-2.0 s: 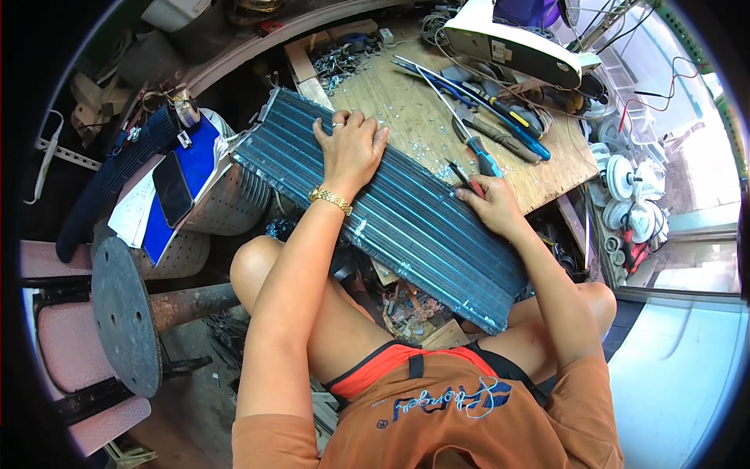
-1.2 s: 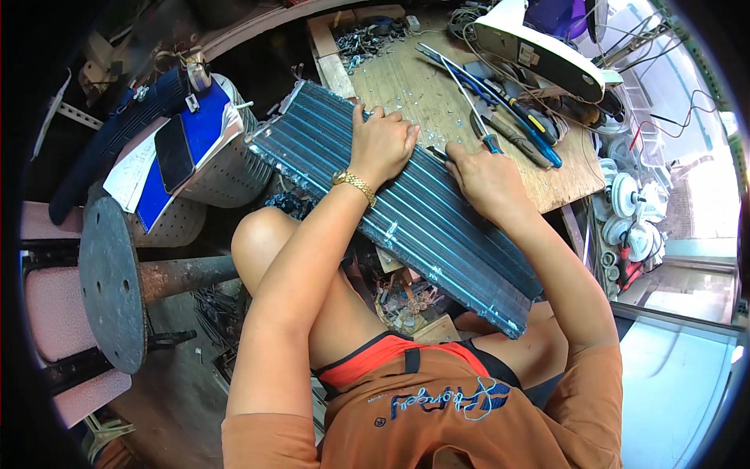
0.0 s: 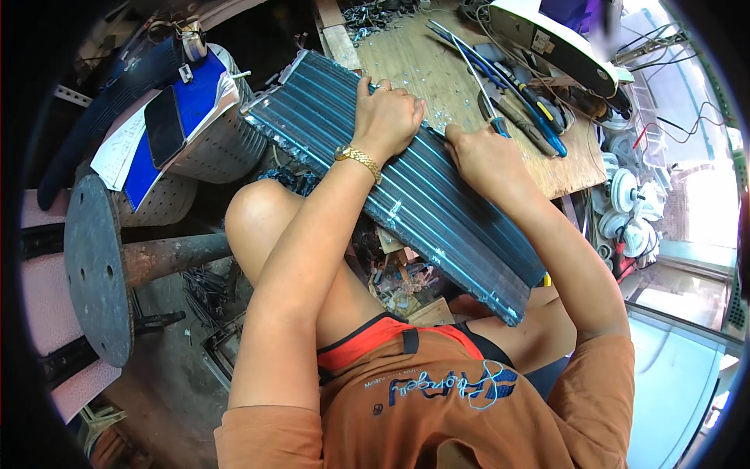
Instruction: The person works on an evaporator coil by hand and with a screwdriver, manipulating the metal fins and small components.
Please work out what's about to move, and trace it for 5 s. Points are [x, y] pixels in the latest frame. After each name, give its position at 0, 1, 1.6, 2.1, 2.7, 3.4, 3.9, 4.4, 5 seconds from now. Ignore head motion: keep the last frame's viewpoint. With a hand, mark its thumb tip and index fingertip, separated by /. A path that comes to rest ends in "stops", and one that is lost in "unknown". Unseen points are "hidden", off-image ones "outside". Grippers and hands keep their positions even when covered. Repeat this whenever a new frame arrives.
blue finned evaporator coil: [398, 185] [404, 189] [405, 189] [411, 188] [403, 187] [405, 187] [409, 188] [412, 190] [419, 183]
red utility knife: [443, 138] [476, 168] [487, 180] [531, 182] [484, 135] [530, 165] stops
left hand: [422, 102]/[408, 111] [422, 100]/[410, 107] [422, 100]/[410, 106] [425, 101]/[413, 109] [439, 140]/[431, 132] [452, 143]/[440, 140] [458, 147]/[444, 144] [460, 145]/[443, 143] [401, 84]/[399, 77]
right hand: [456, 148]/[459, 147] [486, 176]/[488, 174] [497, 187]/[500, 186] [519, 183]/[522, 171] [452, 156]/[459, 145] [463, 151]/[458, 151] [466, 161]/[467, 165] [476, 161]/[473, 166] [493, 175]/[489, 171]

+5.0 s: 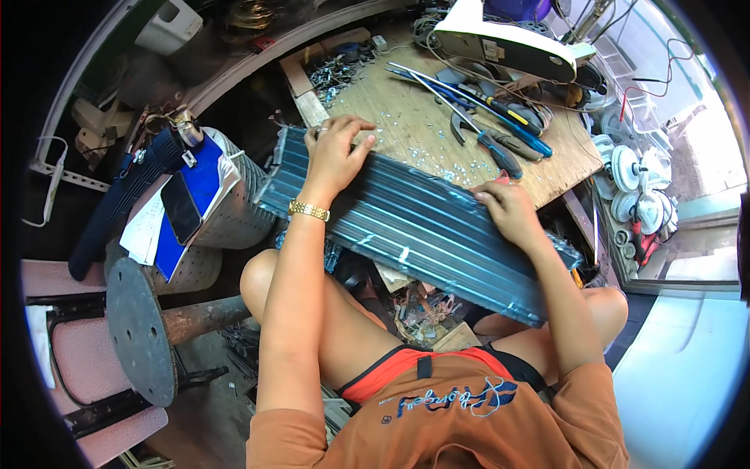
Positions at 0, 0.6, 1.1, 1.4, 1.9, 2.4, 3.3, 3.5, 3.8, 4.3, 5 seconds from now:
blue finned evaporator coil: [410, 223] [430, 217] [433, 216] [432, 216] [434, 218] [428, 217] stops
red utility knife: [502, 179] [502, 179] [502, 179] [502, 179] [502, 179] [471, 173] [371, 150] [365, 153] [366, 155] [403, 161] [445, 175]
left hand: [370, 137]/[369, 129] [428, 167]/[419, 162] [427, 162]/[422, 161] [416, 151]/[410, 151] [371, 133]/[366, 144] [378, 133]/[372, 145] [368, 123]/[372, 121] [368, 124]/[373, 122] [364, 124]/[368, 122] stops
right hand: [477, 197]/[475, 194] [448, 180]/[454, 176] [444, 170]/[454, 171] [438, 170]/[451, 174] [475, 178]/[468, 166] [474, 183]/[462, 167] [408, 146]/[403, 139] [404, 150]/[399, 144] [406, 153]/[401, 148] [430, 165]/[430, 158] [468, 178]/[468, 172]

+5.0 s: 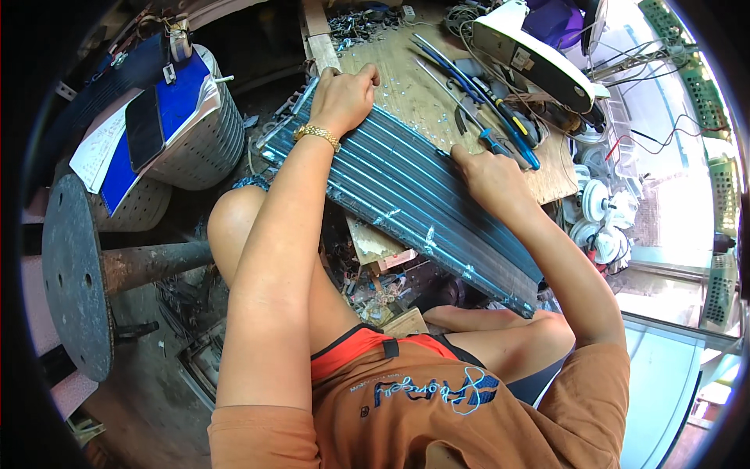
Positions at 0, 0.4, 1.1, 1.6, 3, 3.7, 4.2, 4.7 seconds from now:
blue finned evaporator coil: [408, 191] [408, 191] [416, 198] [425, 205] [431, 208] [425, 203] stops
red utility knife: [450, 157] [459, 162] [489, 163] stops
left hand: [370, 82]/[374, 81] [370, 82]/[374, 82] [411, 146]/[409, 134] [414, 136]/[402, 135] [443, 158]/[429, 154] [403, 135]/[403, 131] [408, 139]/[400, 137] [377, 121]/[372, 123]
right hand: [465, 167]/[464, 161] [475, 177]/[471, 169] [444, 164]/[457, 140] [431, 183]/[453, 158] stops

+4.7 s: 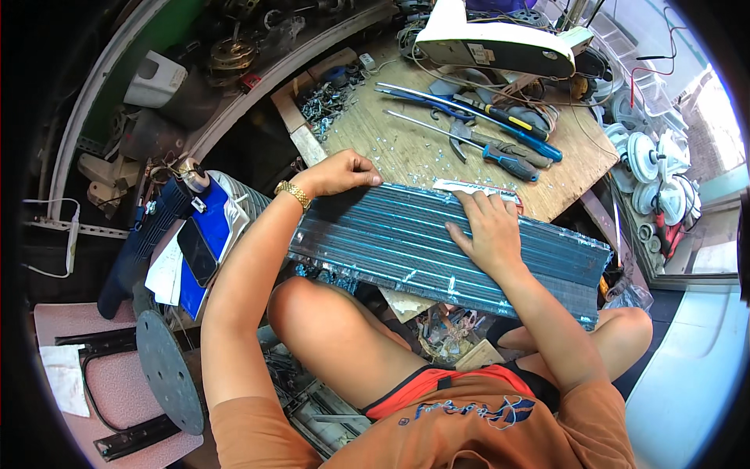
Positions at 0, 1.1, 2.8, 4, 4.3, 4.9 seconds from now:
blue finned evaporator coil: [448, 246] [444, 243] [432, 227] [433, 240] stops
red utility knife: [482, 190] [482, 190] [385, 151] [382, 168] [387, 171] [444, 182]
left hand: [381, 186]/[380, 186] [362, 192]/[366, 179] [351, 184]/[316, 152] [354, 190]/[312, 154] stops
right hand: [450, 227]/[459, 195] [451, 228]/[460, 194] [333, 162]/[340, 150] [340, 180]/[342, 170] [343, 178]/[346, 170] [398, 178]/[396, 174]

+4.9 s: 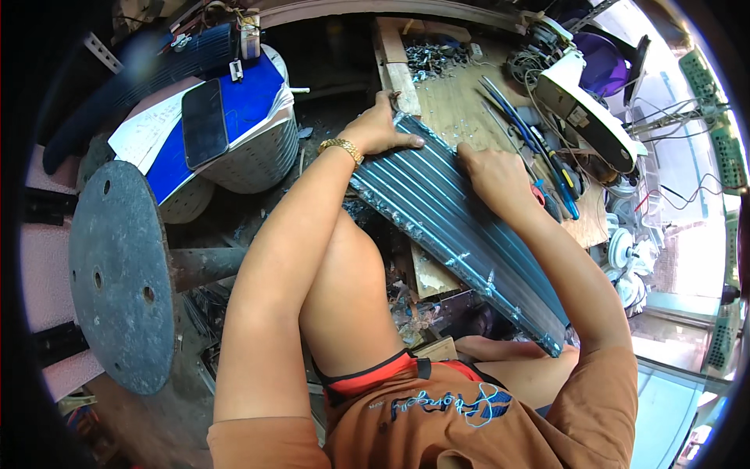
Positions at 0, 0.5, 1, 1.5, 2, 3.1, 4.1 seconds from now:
red utility knife: [536, 193] [548, 213] [518, 173] [518, 173] [518, 173] [518, 173] [492, 148]
left hand: [423, 148]/[388, 94] [411, 159]/[424, 127] [409, 157]/[417, 127] [410, 157]/[424, 130] [411, 158]/[424, 131] [409, 182]/[422, 134] [410, 189]/[419, 117]
right hand: [473, 163]/[469, 158] [517, 143]/[520, 139] [477, 148]/[484, 130] [436, 152]/[434, 139] [442, 156]/[433, 140] [430, 161]/[431, 144] [483, 154]/[486, 143]

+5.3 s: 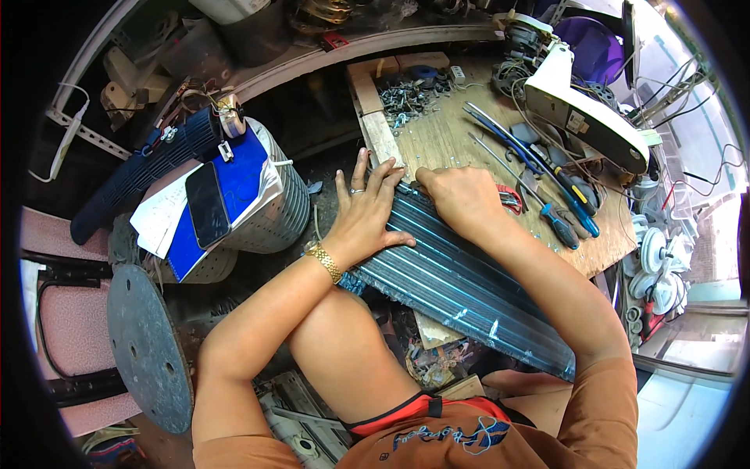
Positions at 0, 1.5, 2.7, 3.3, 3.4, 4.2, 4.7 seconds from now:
blue finned evaporator coil: [478, 276] [474, 275] [478, 275] [478, 276] [478, 277] [486, 289] [468, 281]
red utility knife: [504, 197] [502, 201] [502, 201] [493, 186] [497, 191] [508, 209] [508, 209]
right hand: [431, 187]/[431, 185] [418, 196]/[426, 193] [442, 205]/[446, 203] [475, 185]/[472, 192] [488, 202]/[488, 200] [602, 313]/[603, 301] [570, 299]/[570, 297]

